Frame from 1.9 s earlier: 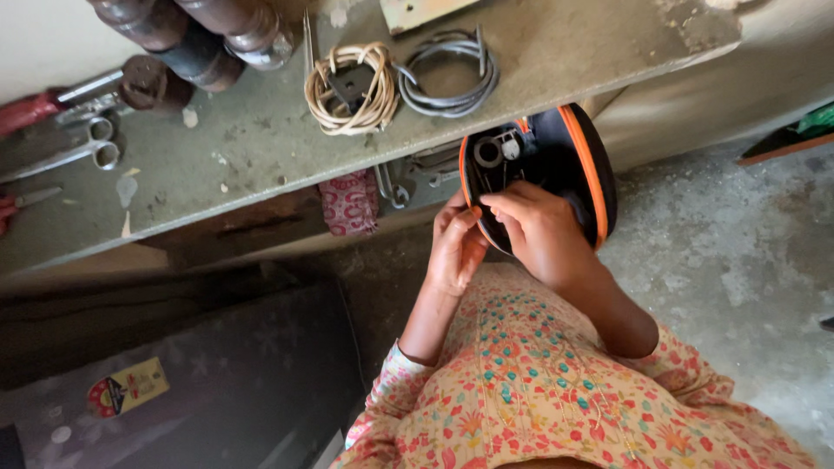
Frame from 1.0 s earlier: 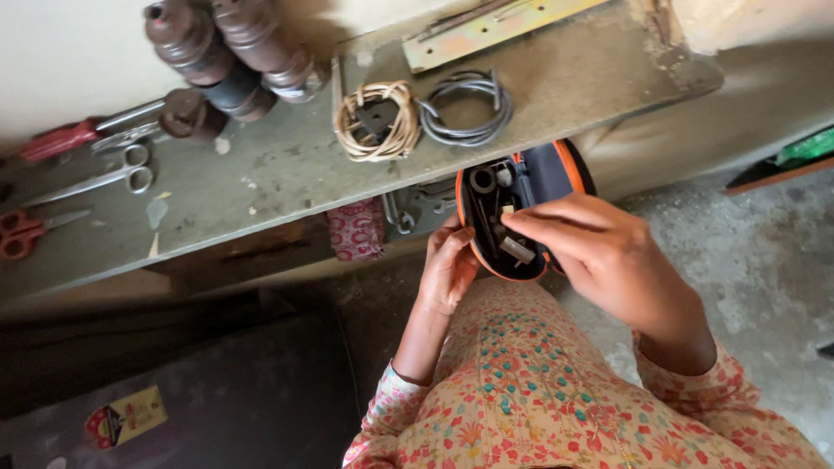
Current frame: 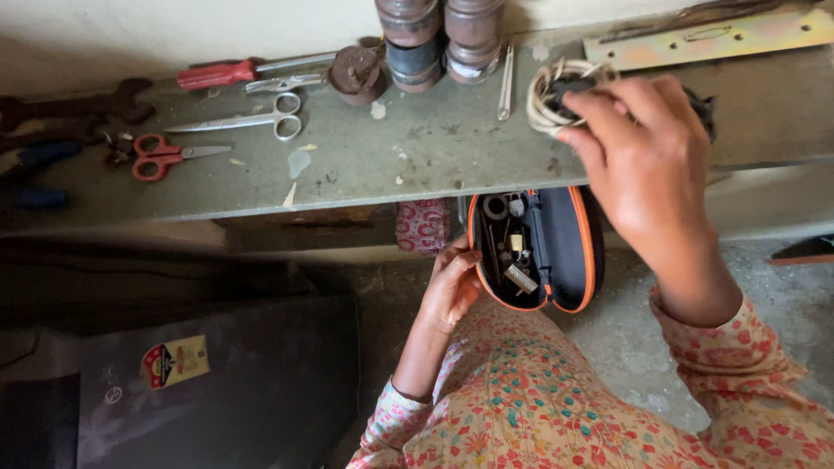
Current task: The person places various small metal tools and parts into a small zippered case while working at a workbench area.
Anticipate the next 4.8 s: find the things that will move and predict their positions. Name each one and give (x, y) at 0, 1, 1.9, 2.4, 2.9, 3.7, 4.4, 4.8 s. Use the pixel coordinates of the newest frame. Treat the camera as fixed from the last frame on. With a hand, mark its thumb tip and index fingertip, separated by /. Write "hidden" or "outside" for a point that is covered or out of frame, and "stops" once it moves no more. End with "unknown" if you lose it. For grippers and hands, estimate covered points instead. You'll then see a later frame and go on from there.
black zippered case with orange trim: (534, 248) (480, 260) (388, 254) (386, 255) (391, 247) (394, 249) (367, 250) (305, 249)
silver nail clipper: (284, 83) hidden (273, 79) (233, 159) (326, 250) (312, 274) (324, 270) (264, 276)
left hand: (478, 255)/(494, 229) (435, 289)/(443, 257) (337, 272)/(350, 248) (338, 272)/(349, 254) (342, 272)/(352, 250) (342, 281)/(356, 254) (324, 280)/(331, 252) (266, 285)/(272, 259)
right hand: (565, 136)/(571, 105) (485, 168)/(492, 121) (318, 79)/(314, 70) (288, 185)/(259, 140) (345, 277)/(338, 234) (334, 273)/(322, 245) (218, 176)/(201, 170) (83, 145)/(67, 124)

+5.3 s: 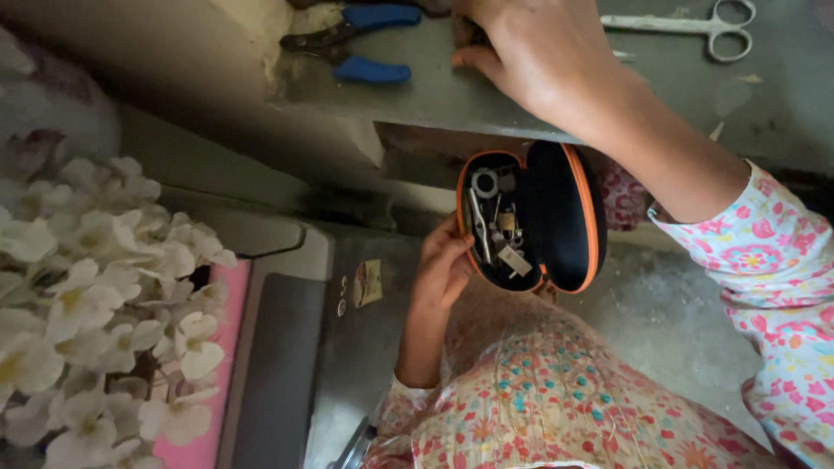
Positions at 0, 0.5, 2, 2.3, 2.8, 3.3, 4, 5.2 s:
black zippered case with orange trim: (530, 218) (526, 213) (629, 243) (637, 247) (652, 249) (644, 248) (661, 259) (642, 250)
silver nail clipper: (478, 225) (473, 221) (564, 251) (572, 254) (587, 258) (579, 254) (596, 267) (583, 263)
small padlock with key bunch: (465, 31) hidden (602, 234) (594, 237) (630, 243) (600, 238) (632, 255) (604, 230)
left hand: (468, 236)/(476, 206) (465, 230)/(473, 202) (554, 258)/(564, 230) (563, 261)/(571, 232) (577, 265)/(586, 237) (569, 259)/(577, 235) (590, 271)/(597, 243) (570, 261)/(579, 236)

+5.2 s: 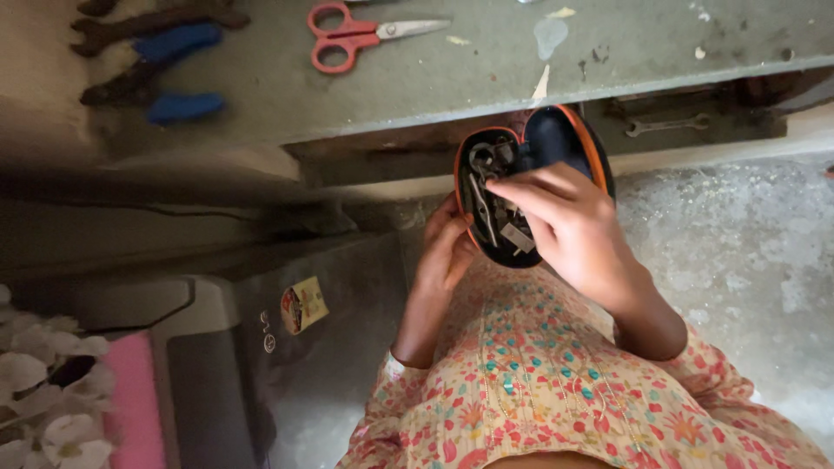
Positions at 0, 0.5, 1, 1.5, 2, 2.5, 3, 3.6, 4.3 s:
black zippered case with orange trim: (532, 182) (526, 188) (506, 194) (514, 208) (564, 215) (693, 213) (668, 210) (660, 203) (656, 191)
silver nail clipper: (483, 212) (476, 207) (464, 211) (471, 215) (520, 219) (639, 220) (618, 223) (609, 217) (595, 213)
small padlock with key bunch: (493, 175) (486, 179) (467, 179) (501, 185) (538, 192) (661, 186) (631, 190) (623, 182) (606, 182)
silver tweezers: hidden hidden hidden outside outside outside outside outside (704, 200)
left hand: (469, 214)/(475, 187) (465, 212)/(472, 182) (447, 207)/(450, 184) (463, 208)/(472, 188) (512, 212)/(522, 193) (625, 218)/(635, 193) (609, 224)/(615, 198) (599, 218)/(609, 188) (588, 218)/(591, 186)
right hand: (525, 198)/(499, 177) (586, 37)/(552, 22) outside (486, 40)/(473, 12) (795, 5)/outside outside outside outside (696, 236)/(714, 235)

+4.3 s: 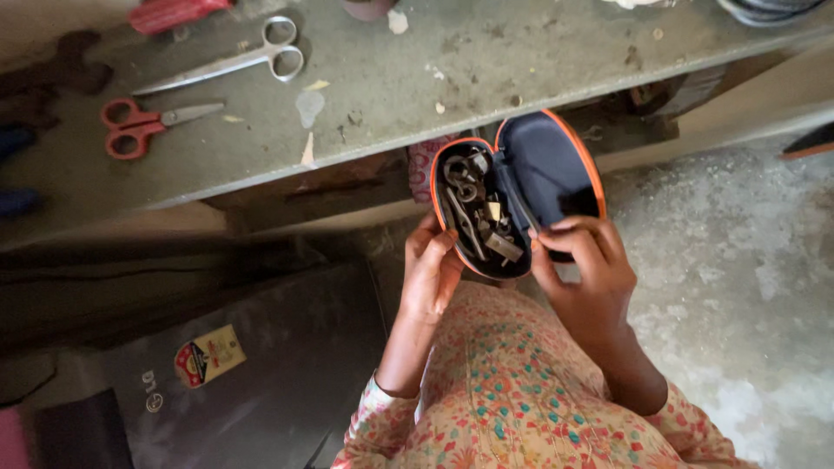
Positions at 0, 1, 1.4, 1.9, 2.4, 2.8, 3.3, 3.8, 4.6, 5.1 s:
black zippered case with orange trim: (516, 195) (500, 206) (475, 205) (407, 233) (468, 230) (526, 224) (536, 235) (524, 232) (501, 236) (483, 239)
silver nail clipper: (464, 224) (447, 237) (427, 239) (374, 253) (435, 247) (495, 242) (502, 248) (491, 245) (469, 251) (453, 256)
small padlock with key bunch: (469, 193) (453, 208) (432, 211) (378, 231) (440, 226) (499, 221) (509, 226) (497, 223) (473, 230) (458, 234)
silver tweezers: (520, 206) (481, 219) (454, 212) hidden hidden hidden hidden hidden hidden hidden
left hand: (453, 230)/(461, 198) (434, 246)/(445, 211) (412, 246)/(422, 217) (361, 257)/(372, 239) (424, 251)/(431, 230) (484, 245)/(490, 232) (492, 248)/(497, 233) (481, 248)/(486, 231) (460, 254)/(465, 239) (445, 259)/(449, 245)
right hand: (535, 239)/(545, 237) (500, 247)/(498, 234) (472, 253)/(467, 239) (446, 257)/(438, 241) (582, 191)/(581, 180) (628, 147)/(627, 140) (568, 128)/(565, 123) (483, 144)/(494, 131) (495, 144)/(503, 133) (470, 141)/(487, 139)

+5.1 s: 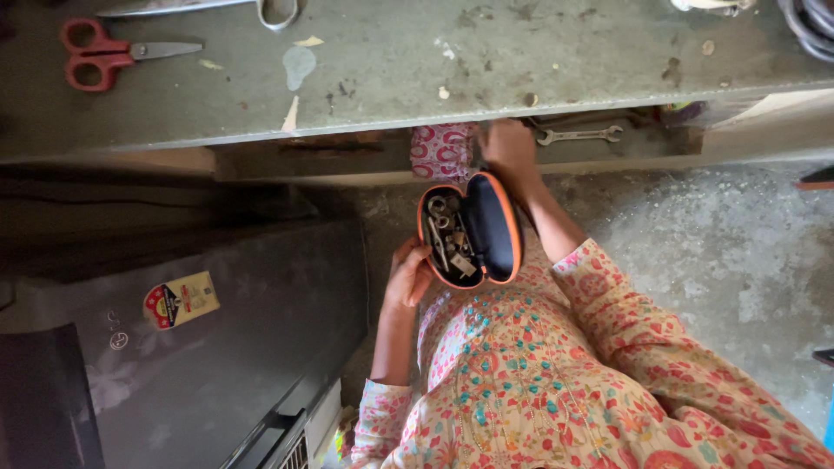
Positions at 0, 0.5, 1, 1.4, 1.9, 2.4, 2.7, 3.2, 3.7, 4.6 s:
black zippered case with orange trim: (469, 232) (439, 233) (444, 226) (468, 226) (501, 233) (499, 227) (502, 228) (497, 226) (508, 230) (557, 232)
silver nail clipper: (437, 245) (409, 246) (414, 236) (434, 232) (466, 238) (464, 234) (467, 234) (463, 230) (471, 233) (510, 236)
small padlock with key bunch: (444, 223) (415, 225) (422, 216) (445, 212) (477, 219) (476, 215) (479, 216) (474, 212) (485, 215) (526, 210)
left hand: (428, 247)/(434, 233) (399, 251)/(404, 242) (403, 240)/(410, 225) (424, 234)/(434, 217) (456, 240)/(465, 220) (455, 237)/(464, 222) (456, 237)/(466, 219) (453, 233)/(462, 217) (461, 234)/(471, 215) (496, 235)/(510, 212)
right hand: (471, 128)/(490, 128) (452, 123)/(449, 106) (444, 145)/(444, 126) (571, 137)/(565, 126) (575, 159)/(568, 143) (578, 136)/(575, 130) (580, 135)/(574, 127) (597, 164)/(587, 145) (589, 175)/(587, 155) (831, 63)/outside

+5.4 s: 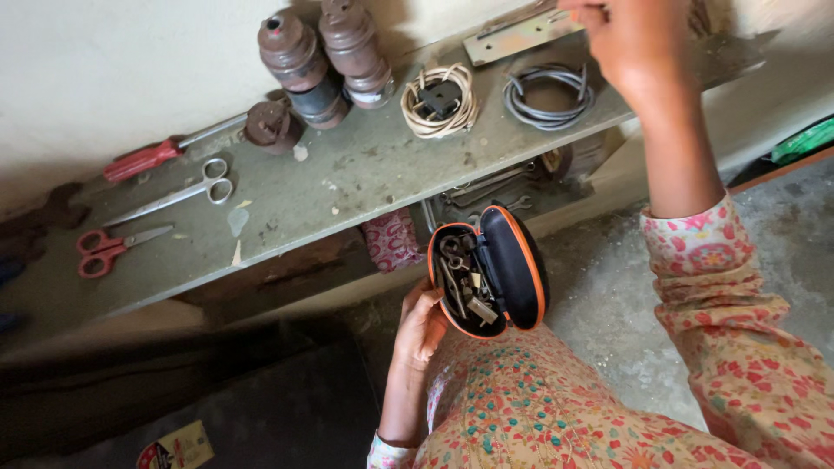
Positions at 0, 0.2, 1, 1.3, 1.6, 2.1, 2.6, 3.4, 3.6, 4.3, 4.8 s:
black zippered case with orange trim: (487, 272) (502, 265) (511, 243) (508, 246) (507, 246) (509, 252) (510, 254) (519, 258) (524, 257) (530, 246) (535, 255)
silver nail clipper: (452, 289) (466, 280) (471, 262) (472, 260) (472, 266) (467, 269) (467, 272) (477, 271) (478, 271) (482, 275) (489, 284)
small padlock with key bunch: (457, 263) (471, 254) (478, 237) (481, 236) (480, 240) (477, 245) (476, 248) (487, 246) (489, 246) (490, 252) (499, 270)
thin dark metal pin: hidden hidden hidden hidden (504, 224) (496, 242) (495, 252) (509, 248) (511, 252) hidden hidden
left hand: (439, 291)/(448, 272) (450, 283)/(459, 264) (458, 265)/(466, 245) (458, 264)/(466, 242) (460, 268)/(468, 247) (458, 276)/(463, 247) (457, 277)/(464, 249) (463, 274)/(473, 251) (466, 273)/(474, 250) (469, 274)/(479, 250) (477, 288)/(484, 261)
right hand: (575, 7)/(566, 2) (582, 13)/(561, 7) (647, 79)/(651, 76) (523, 210)/(520, 198) (505, 211)/(510, 212) (483, 210)/(488, 206) (482, 210)/(487, 208) (513, 226)/(505, 217) (517, 234)/(504, 220) (514, 281)/(497, 245) (517, 282)/(501, 259)

